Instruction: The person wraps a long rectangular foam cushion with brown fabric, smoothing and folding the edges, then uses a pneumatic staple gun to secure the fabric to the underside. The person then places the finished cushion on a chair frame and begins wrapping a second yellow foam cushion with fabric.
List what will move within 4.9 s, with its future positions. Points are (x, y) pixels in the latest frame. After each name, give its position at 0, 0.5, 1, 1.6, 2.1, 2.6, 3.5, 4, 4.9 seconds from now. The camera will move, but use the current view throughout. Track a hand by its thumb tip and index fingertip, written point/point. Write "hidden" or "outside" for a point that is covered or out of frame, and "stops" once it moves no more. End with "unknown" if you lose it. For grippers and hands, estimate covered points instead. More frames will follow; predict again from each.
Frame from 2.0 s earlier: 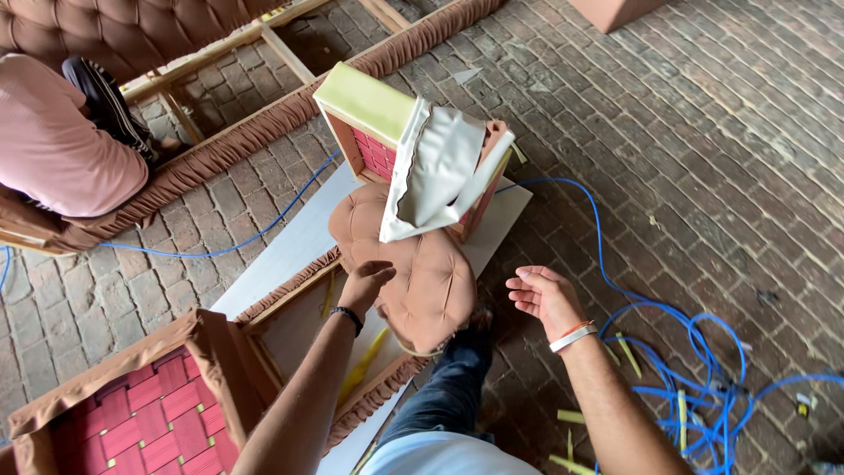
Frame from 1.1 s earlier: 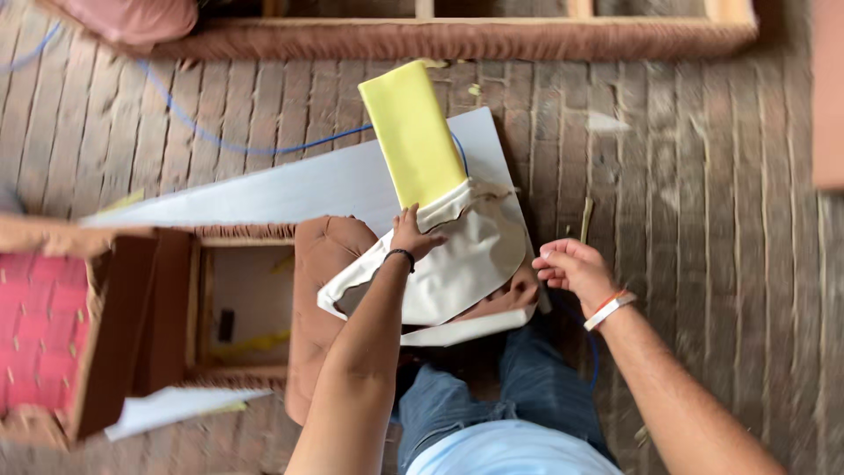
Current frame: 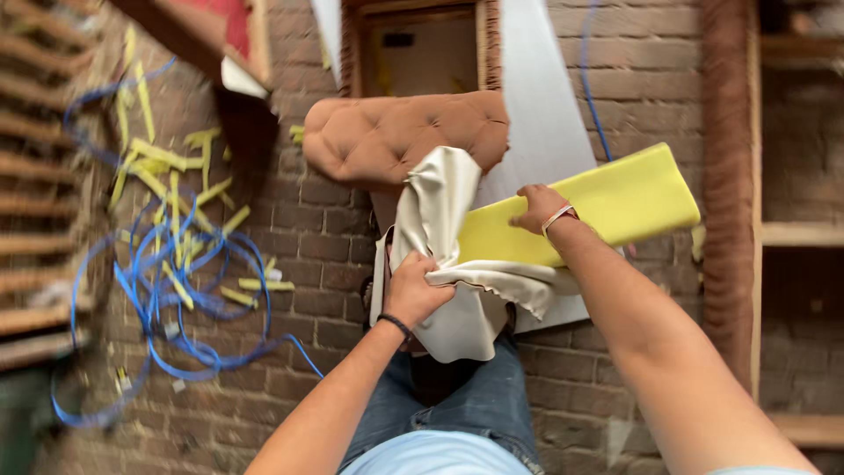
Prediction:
wooden seat frame with yellow foam and red webbing: (547, 222) (557, 265) (506, 321) (302, 187) outside outside outside outside outside
brown fabric cover with white backing: (448, 257) (427, 321) (299, 385) outside outside outside outside outside outside
left hand: (451, 289)/(439, 276) (384, 337)/(387, 322) (241, 389)/(248, 377) outside outside outside outside outside outside
right hand: (507, 226)/(520, 191) (496, 268)/(502, 243) (418, 323)/(455, 307) (207, 145)/(252, 157) outside unknown

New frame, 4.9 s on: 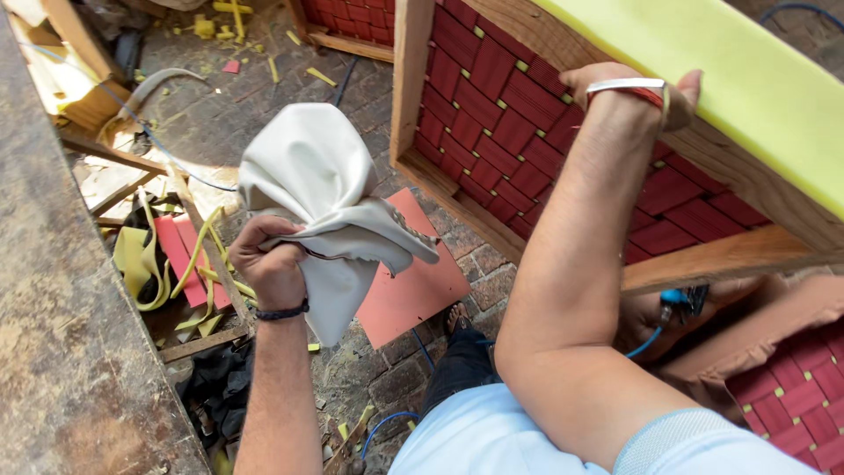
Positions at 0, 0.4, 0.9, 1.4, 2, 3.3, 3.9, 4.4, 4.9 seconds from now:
wooden seat frame with yellow foam and red webbing: (633, 132) (620, 180) (581, 204) (556, 257) (500, 271) (534, 262) stops
brown fabric cover with white backing: (323, 218) (351, 216) (385, 219) (425, 220) (519, 227) stops
blue air hose: (644, 346) (644, 346) (644, 346) (644, 346) (644, 346) (644, 346) (644, 346) (465, 434) (526, 432)
left hand: (292, 250)/(291, 232) (297, 240)/(296, 222) (343, 229)/(344, 216) (406, 229)/(406, 214) (607, 274)/(617, 258) (410, 361)/(409, 352) outside (476, 446)/(436, 441) (545, 422)/(548, 423)
right hand: (693, 76)/(644, 77) (648, 143)/(626, 132) (577, 201)/(572, 200) (552, 250)/(531, 251) (548, 307)/(575, 287) (503, 321)/(498, 279) (460, 401)/(450, 379) (504, 414)/(500, 399) (547, 448)/(541, 432)

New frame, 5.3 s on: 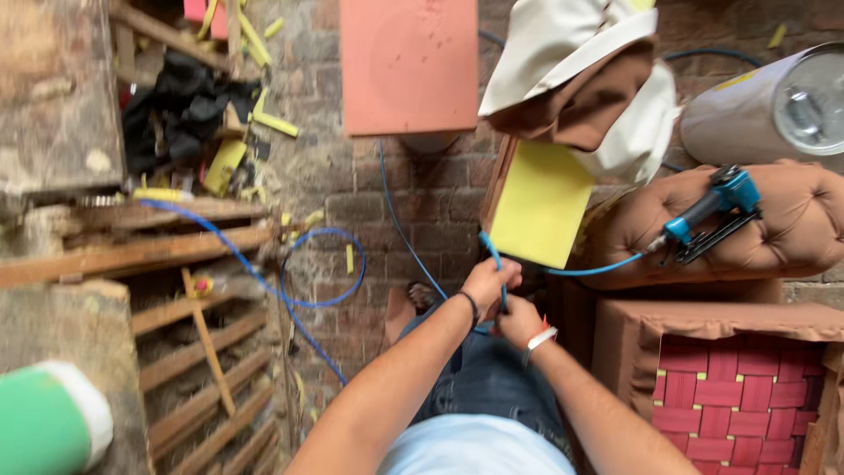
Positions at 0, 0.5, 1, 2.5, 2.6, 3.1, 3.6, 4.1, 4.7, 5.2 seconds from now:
wooden seat frame with yellow foam and red webbing: (551, 165) (551, 165) (551, 165) (551, 165) (551, 165) (551, 165) (551, 165) (537, 171) (549, 171) (569, 181)
brown fabric cover with white backing: (580, 86) (580, 86) (580, 86) (580, 86) (580, 86) (580, 86) (580, 86) (583, 136) stops
blue air hose: (498, 270) (503, 304) (491, 335) (609, 277) stops
left hand: (523, 263)/(524, 265) (404, 237)/(410, 237) (363, 170)/(369, 173) (438, 82)/(439, 84) (441, 81)/(442, 83) (460, 67)/(458, 71) (592, 32)/(595, 31) (606, 103)/(630, 90) (624, 98)/(643, 84) (645, 102)/(659, 94)
right hand: (494, 314)/(486, 309) (535, 339)/(536, 337) (479, 387)/(495, 375) (539, 196)/(551, 195) (536, 198)/(547, 197) (560, 186)/(563, 190) (571, 203)/(574, 221) (559, 203)/(576, 232) (565, 211)/(589, 235) (586, 224)/(608, 250)

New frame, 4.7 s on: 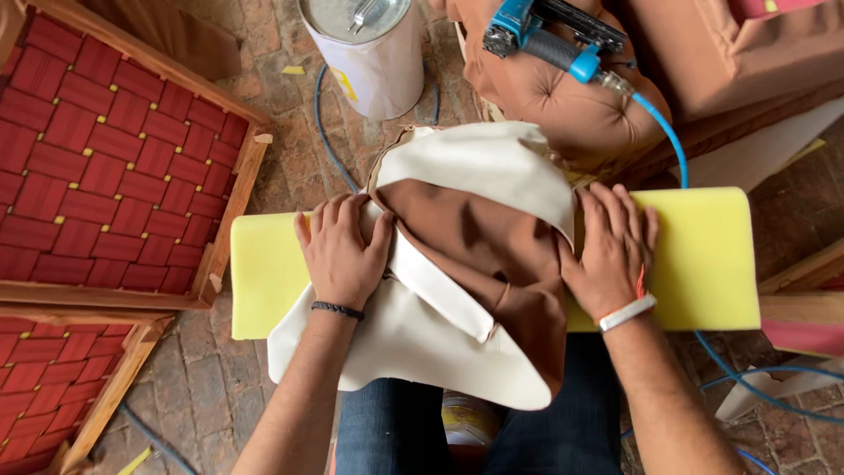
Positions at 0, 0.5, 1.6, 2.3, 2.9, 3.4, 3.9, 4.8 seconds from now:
wooden seat frame with yellow foam and red webbing: (494, 268) (497, 260) (504, 268) (502, 376) outside outside outside outside
brown fabric cover with white backing: (448, 264) (443, 255) (448, 264) (452, 304) (449, 383) (438, 375) (440, 382) (432, 373)
left hand: (389, 217)/(364, 199) (390, 190)/(372, 176) (384, 218)/(370, 202) (392, 240)/(376, 217) (385, 327)/(373, 297) (377, 306)/(368, 281) (366, 282)/(347, 264) (500, 343)/(511, 292)
right hand: (557, 233)/(582, 189) (562, 197)/(591, 155) (559, 233)/(589, 192) (575, 241)/(608, 204) (609, 324)/(612, 299) (590, 323)/(606, 297) (589, 348)/(584, 330) (457, 195)/(449, 164)

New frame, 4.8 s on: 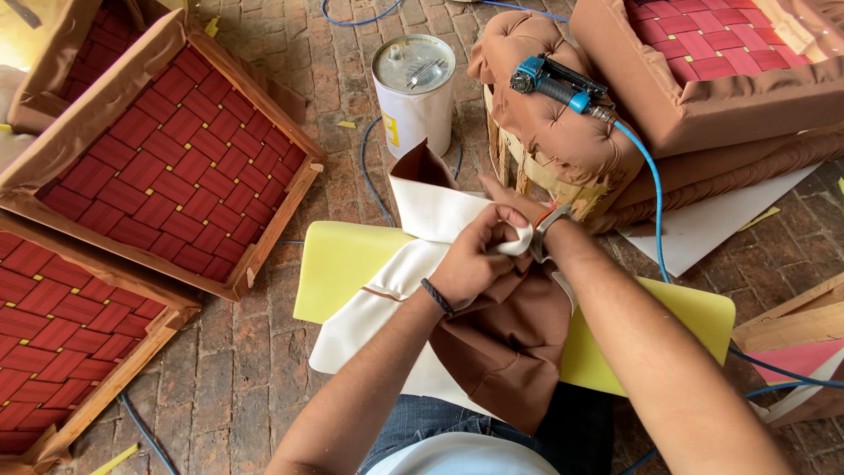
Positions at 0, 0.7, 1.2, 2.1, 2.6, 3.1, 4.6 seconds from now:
brown fabric cover with white backing: (462, 301) (467, 253) (516, 222) (518, 127) (511, 262) (493, 291) (521, 112)
left hand: (517, 266)/(526, 224) (339, 207)/(355, 194) (504, 160)/(510, 98) unknown
right hand: (484, 189)/(478, 174) (596, 137)/(590, 142) (753, 237)/(744, 209) (764, 116)/(769, 101) (652, 322)/(671, 302) (502, 339)/(512, 323) outside/(842, 136)

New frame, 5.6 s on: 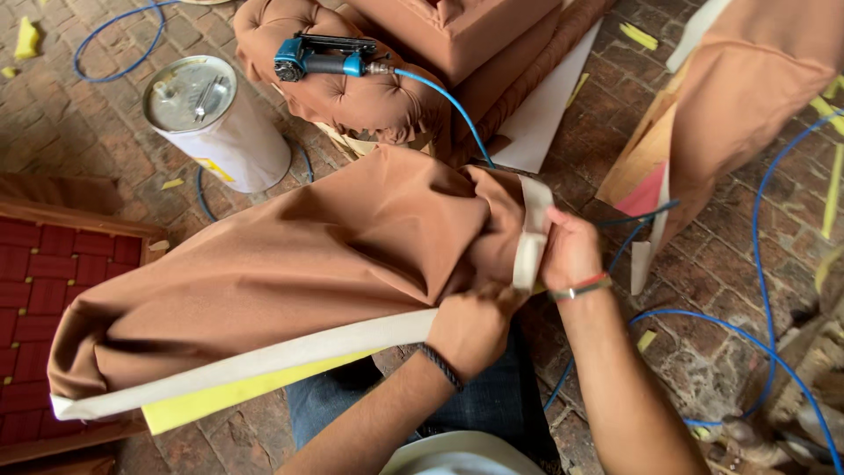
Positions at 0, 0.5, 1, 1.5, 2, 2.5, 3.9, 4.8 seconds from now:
brown fabric cover with white backing: (316, 277) (304, 294) (306, 291) (309, 298) (321, 290) (315, 294) (324, 276) (317, 274)
left hand: (498, 313)/(516, 291) (451, 232)/(429, 194) (444, 179)/(431, 172) (457, 179)/(456, 172) (465, 333)/(492, 291) (459, 334)/(472, 335) (357, 253)/(335, 226) (156, 306)/(121, 325)
right hand: (550, 205)/(524, 196) (512, 213)/(496, 194) (505, 205)/(488, 181) (544, 221)/(541, 225) (553, 246)/(564, 217) (512, 178)/(508, 190) (568, 275)/(563, 265) (166, 229)/(173, 228)

